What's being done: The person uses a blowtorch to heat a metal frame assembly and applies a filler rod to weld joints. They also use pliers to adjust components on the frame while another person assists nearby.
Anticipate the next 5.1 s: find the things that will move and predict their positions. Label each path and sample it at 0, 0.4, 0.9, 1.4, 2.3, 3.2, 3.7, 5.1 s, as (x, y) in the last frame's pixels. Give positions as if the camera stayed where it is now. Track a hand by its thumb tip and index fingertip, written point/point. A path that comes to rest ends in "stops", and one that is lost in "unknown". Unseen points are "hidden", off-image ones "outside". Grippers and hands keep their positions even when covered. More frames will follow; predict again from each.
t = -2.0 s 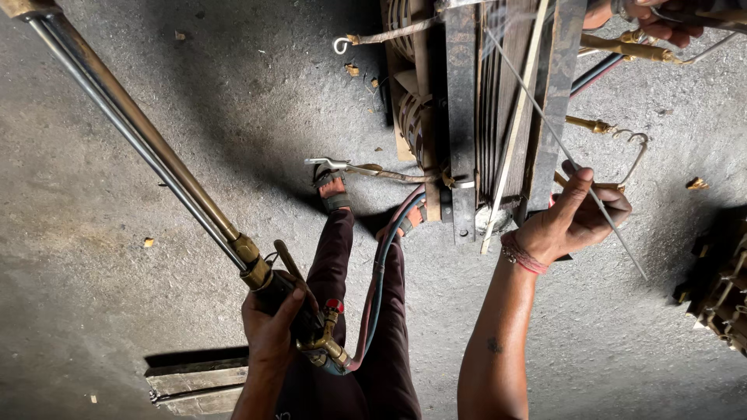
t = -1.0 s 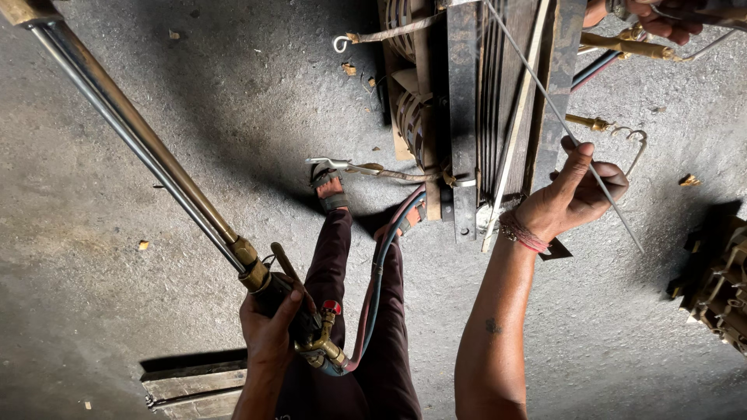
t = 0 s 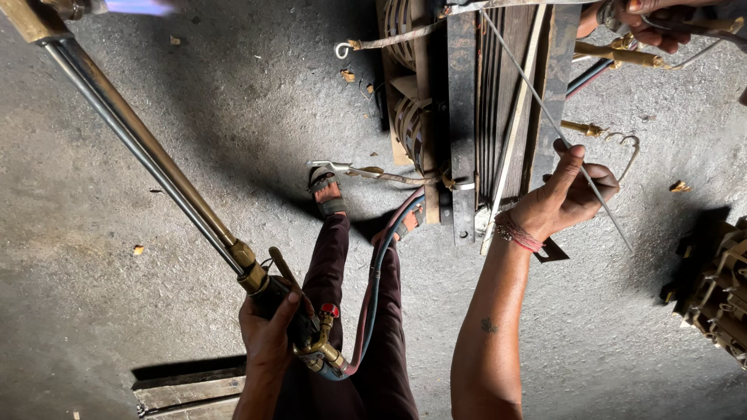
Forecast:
brass gas blowtorch: (210, 220) (209, 220) (213, 216) (215, 213) (216, 215) (213, 213) (212, 218) (186, 233)
thin metal filler rod: (557, 128) (560, 132) (557, 130) (559, 122) (554, 172) (546, 143) (543, 158) (487, 261)
left hand: (298, 295)/(289, 284) (298, 294)/(289, 285) (298, 291)/(290, 282) (301, 289)/(292, 278) (300, 288)/(292, 280) (298, 287)/(289, 278) (295, 288)/(290, 278) (280, 293)/(276, 286)
right hand: (580, 154)/(583, 174) (586, 154)/(584, 176) (584, 151)/(583, 177) (580, 141)/(579, 162) (580, 199)/(584, 215) (568, 170)/(570, 179) (564, 190)/(568, 198) (504, 287)/(508, 293)

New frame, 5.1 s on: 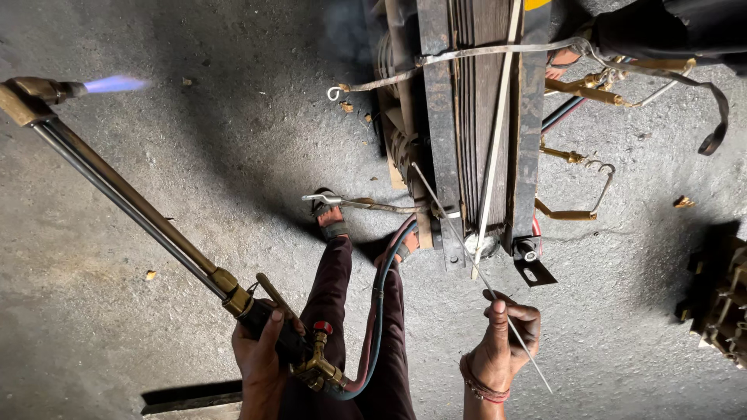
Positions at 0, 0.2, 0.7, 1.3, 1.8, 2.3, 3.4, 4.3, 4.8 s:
brass gas blowtorch: (193, 254) (189, 254) (189, 247) (189, 249) (186, 249) (159, 255) (126, 245) (126, 263) (125, 251)
thin metal filler rod: (482, 276) (484, 270) (502, 260) (467, 268) (478, 330) (464, 338) (477, 344) (459, 339) (459, 340)
left hand: (280, 311)/(277, 306) (278, 310)/(274, 303) (275, 304)/(270, 296) (272, 300)/(266, 293) (271, 295)/(266, 290) (251, 277)/(248, 271) (235, 250)/(243, 247) (231, 258)/(241, 252) (233, 247)/(244, 243)
right hand: (499, 303)/(504, 309) (502, 299)/(506, 305) (520, 290)/(523, 297) (490, 304)/(494, 308) (478, 332)/(481, 333) (466, 341)/(467, 341) (492, 365)/(489, 356) (506, 378)/(496, 366) (512, 380)/(499, 367)

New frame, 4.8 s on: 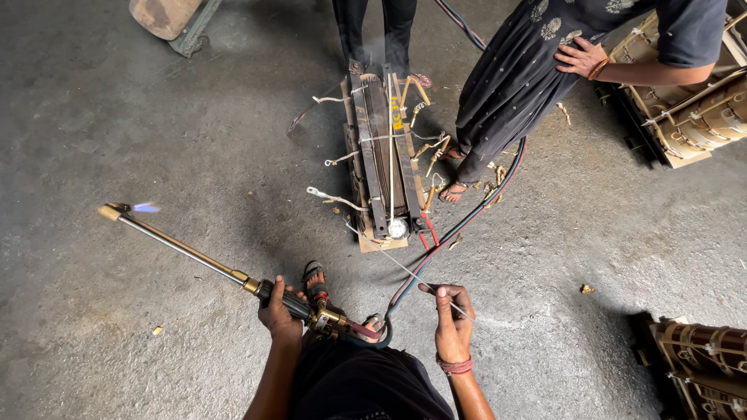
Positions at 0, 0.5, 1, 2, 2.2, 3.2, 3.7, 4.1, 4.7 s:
thin metal filler rod: (406, 270) (405, 270) (403, 268) (404, 266) (399, 271) (644, 362) (605, 359) (560, 334) (556, 322)
right hand: (440, 292)/(435, 295) (434, 290)/(430, 292) (432, 287)/(428, 289) (433, 289)/(429, 291) (430, 291)/(425, 293) (686, 398)/(652, 381) (639, 377)/(613, 370) (592, 353)/(573, 351) (557, 306)/(538, 303)

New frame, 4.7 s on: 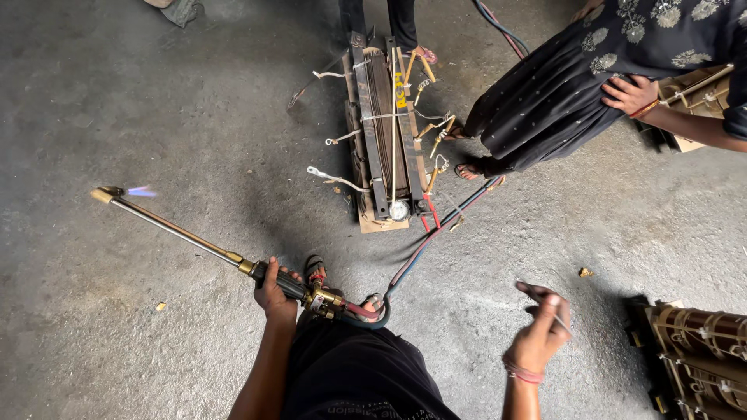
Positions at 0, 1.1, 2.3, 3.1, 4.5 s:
brass gas blowtorch: (217, 251) (240, 250) (245, 252) (235, 254) (238, 248)
thin metal filler rod: (551, 313) (303, 250) (298, 270) (287, 267) (284, 255)
left hand: (274, 259)/(275, 266) (294, 269)/(301, 270) (301, 275)/(301, 277) (292, 269)/(290, 269) (294, 270)/(294, 272)
right hand: (552, 297)/(534, 293) (317, 286)/(315, 277) (337, 313)/(334, 300) (456, 368)/(467, 367) (303, 284)/(314, 288)

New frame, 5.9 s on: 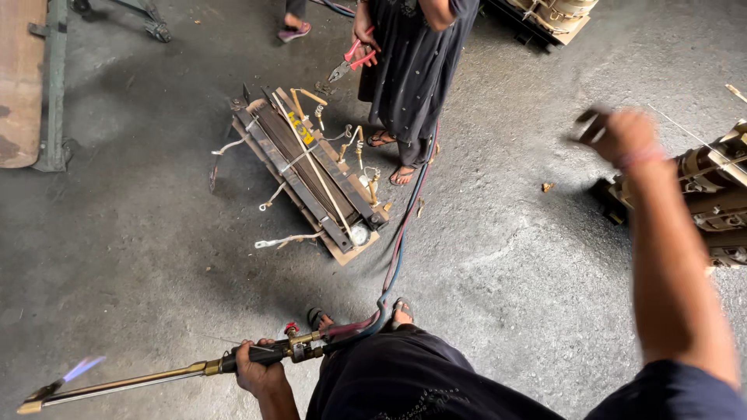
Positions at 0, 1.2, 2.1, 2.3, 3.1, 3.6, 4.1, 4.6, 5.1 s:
brass gas blowtorch: (179, 373) (271, 358) (214, 368) (197, 374) (199, 375) (205, 382) (209, 379) (208, 342) (198, 342)
thin metal filler rod: (243, 344) (248, 346) (251, 343) (251, 343) (247, 342) (249, 349) (248, 346) (254, 317) (246, 323)
red-handled pliers: (353, 61) (353, 61) hidden hidden hidden (364, 139) (311, 173) (272, 197) (244, 163)
left hand: (244, 339)/(244, 342) (246, 335)/(252, 341) (275, 344)/(276, 345) (267, 347)/(265, 348) (267, 351)/(268, 353) (270, 357)/(271, 358) (269, 352)/(270, 354) (271, 328)/(270, 332) (261, 331)/(257, 334)
right hand: (564, 144)/(582, 124) (495, 319)/(504, 320) (497, 308)/(503, 305) (487, 313)/(493, 307) (430, 264)/(436, 241) (414, 142)/(391, 111) (380, 165)/(378, 148) (350, 232)/(351, 237) (324, 212)/(325, 214)

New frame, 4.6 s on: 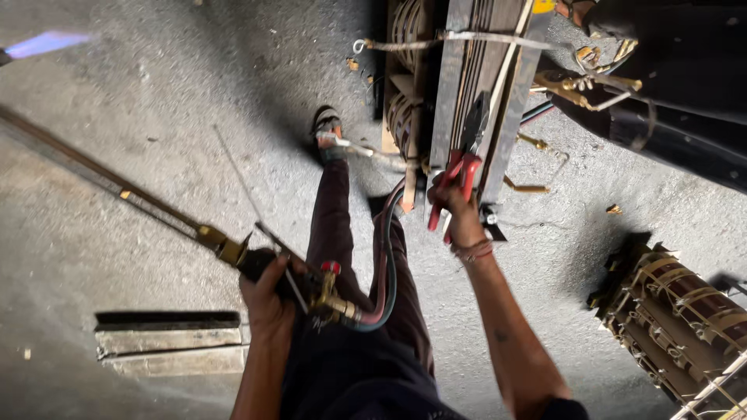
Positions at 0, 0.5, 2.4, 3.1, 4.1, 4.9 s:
brass gas blowtorch: (177, 219) (159, 212) hidden (285, 221) (281, 193) hidden
thin metal filler rod: (261, 218) (243, 211) hidden hidden (251, 145) hidden
red-handled pliers: (465, 163) (473, 115) (399, 261) (441, 319) (469, 306) (458, 318)
left hand: (283, 259)/(276, 255) (267, 255)/(256, 247) (306, 223)/(302, 224) (324, 194)/(320, 194) (275, 138)/(274, 139) (305, 136)/(300, 136)
right hand: (449, 191)/(438, 185) (452, 150)/(444, 140) (385, 280)/(395, 271) (416, 322)/(427, 310) (440, 315)/(448, 307) (460, 353)/(470, 340)

